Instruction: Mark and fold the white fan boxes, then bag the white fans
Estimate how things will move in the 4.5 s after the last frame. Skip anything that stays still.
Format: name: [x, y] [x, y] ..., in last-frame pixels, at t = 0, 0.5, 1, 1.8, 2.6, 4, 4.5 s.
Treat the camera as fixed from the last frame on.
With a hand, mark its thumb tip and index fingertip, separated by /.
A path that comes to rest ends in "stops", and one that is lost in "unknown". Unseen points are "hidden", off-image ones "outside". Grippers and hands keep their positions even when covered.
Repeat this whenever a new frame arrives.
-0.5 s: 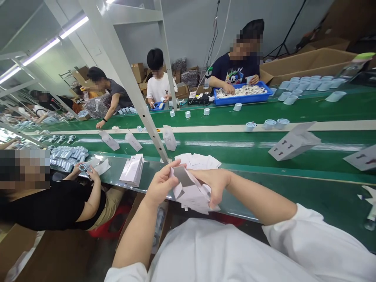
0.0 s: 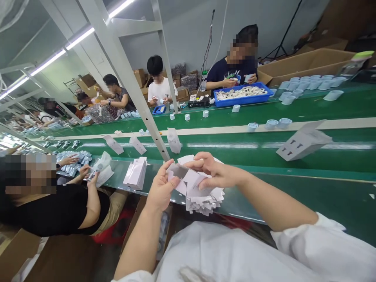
white fan box: [187, 179] [176, 176] [185, 186] [179, 190] [174, 195] [147, 174] [147, 174]
white fan box: hidden hidden hidden hidden hidden [200, 181] [195, 171]
left hand: [178, 177]/[173, 163] [175, 173]/[170, 165] [172, 179]/[170, 160] [173, 183]/[172, 171] [167, 182]/[161, 172] [197, 207]/[202, 191] [178, 166]/[178, 162]
right hand: [202, 187]/[191, 162] [185, 195]/[173, 173] [191, 198]/[185, 184] [178, 195]/[174, 171] [173, 201]/[161, 171] [205, 181]/[209, 180] [204, 177]/[200, 156]

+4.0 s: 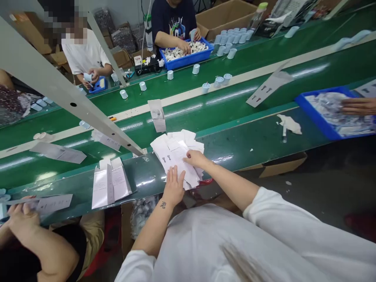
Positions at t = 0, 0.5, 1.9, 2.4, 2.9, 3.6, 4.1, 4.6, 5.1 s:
white fan box: [179, 163] [200, 175] [223, 255] [177, 257] [181, 223] [196, 226] [200, 228] [165, 230] [128, 177]
left hand: [186, 191]/[186, 172] [163, 174]/[160, 167] [179, 241]/[165, 183] [155, 206]/[139, 187] [170, 195]/[150, 169] [188, 201]/[169, 181] [186, 201]/[169, 189] [130, 205]/[137, 187] [140, 187]/[134, 182]
right hand: [184, 161]/[187, 158] [201, 172]/[186, 145] [224, 221]/[167, 192] [196, 230]/[173, 222] [192, 211]/[168, 202] [200, 213]/[175, 187] [206, 212]/[175, 195] [179, 213]/[152, 215] [178, 163]/[179, 152]

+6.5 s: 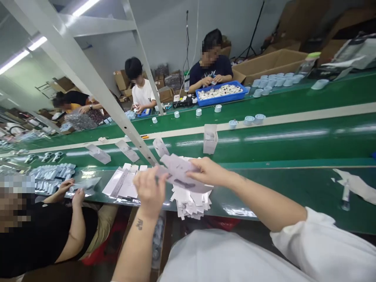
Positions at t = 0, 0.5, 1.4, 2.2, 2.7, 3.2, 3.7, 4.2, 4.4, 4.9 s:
white fan box: [183, 173] [172, 191] [154, 196] [155, 189] [161, 197] [160, 200] [152, 189] [138, 181] [136, 185] [136, 185]
white fan box: hidden hidden hidden hidden hidden hidden [180, 178] [190, 181] [191, 181] [190, 176]
left hand: [167, 172]/[158, 164] [167, 196]/[166, 197] [144, 190]/[140, 181] [146, 189]/[149, 179] [160, 195]/[154, 182] [149, 193]/[145, 181] [153, 193]/[148, 186] [140, 187]/[136, 182] [165, 191]/[160, 180] [184, 202]/[185, 186]
right hand: [186, 175]/[187, 175] [179, 198]/[175, 194] [161, 214]/[148, 191] [155, 203]/[149, 184] [165, 211]/[151, 183] [167, 215]/[150, 185] [178, 183]/[181, 173] [192, 184]/[200, 179] [194, 184]/[199, 180] [194, 173]/[196, 175]

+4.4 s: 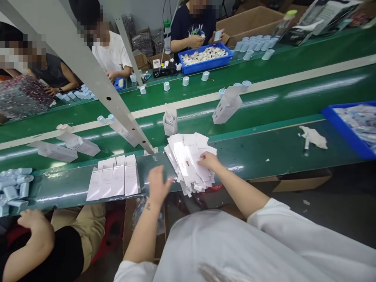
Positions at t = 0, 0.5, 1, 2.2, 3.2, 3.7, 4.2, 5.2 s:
white fan box: [193, 161] [199, 157] [246, 170] [300, 266] [251, 242] [194, 216] [154, 200] [191, 196]
left hand: [171, 179]/[161, 167] [197, 185]/[195, 169] [207, 161]/[198, 151] [268, 263]/[236, 248] [225, 230]/[198, 200] [168, 218]/[159, 187] [148, 193]/[142, 181] [188, 195]/[173, 175]
right hand: [197, 163]/[201, 157] [201, 152]/[202, 153] [229, 162]/[229, 162] [336, 267]/[252, 274] [256, 236]/[203, 223] [198, 226]/[185, 205] [162, 211]/[148, 187] [200, 209]/[175, 180]

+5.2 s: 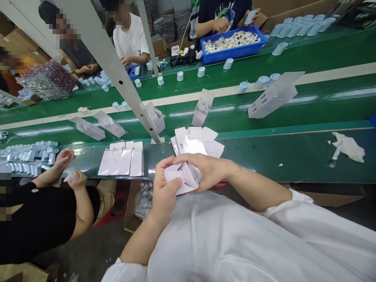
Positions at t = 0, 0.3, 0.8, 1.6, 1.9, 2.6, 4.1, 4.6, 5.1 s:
white fan box: [182, 177] [195, 177] [179, 189] [112, 156] [109, 162] stops
white fan box: hidden hidden hidden [196, 156] [198, 155] [204, 149] [183, 174] [179, 173] [193, 171]
left hand: [181, 177]/[170, 159] [191, 176]/[176, 156] [165, 168]/[179, 171] [116, 168]/[111, 160] [139, 162]/[136, 154] [191, 144]/[185, 135] [167, 172]/[166, 156] [170, 165]/[168, 155] [178, 166]/[179, 153]
right hand: [191, 192]/[171, 163] [203, 191]/[179, 163] [183, 197]/[166, 186] [195, 157]/[206, 153] unknown

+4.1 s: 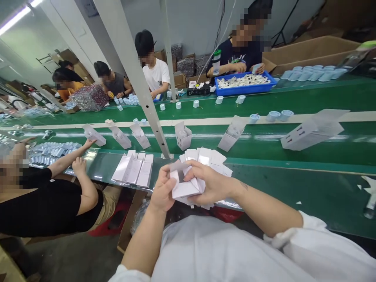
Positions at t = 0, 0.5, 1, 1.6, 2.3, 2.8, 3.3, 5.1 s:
white fan box: [187, 182] [183, 182] [196, 180] [201, 186] [200, 195] [168, 170] [157, 174] hidden
left hand: [173, 176]/[175, 165] [177, 173]/[176, 165] [183, 172]/[186, 164] [201, 182]/[189, 170] [194, 184]/[182, 168] [168, 188]/[163, 175] [166, 180]/[158, 178] unknown
right hand: [191, 198]/[186, 183] [180, 198]/[177, 177] [204, 194]/[189, 179] [205, 204]/[200, 170] [204, 209]/[198, 176] [181, 203]/[171, 198] [182, 175]/[184, 173] [192, 154]/[179, 160]

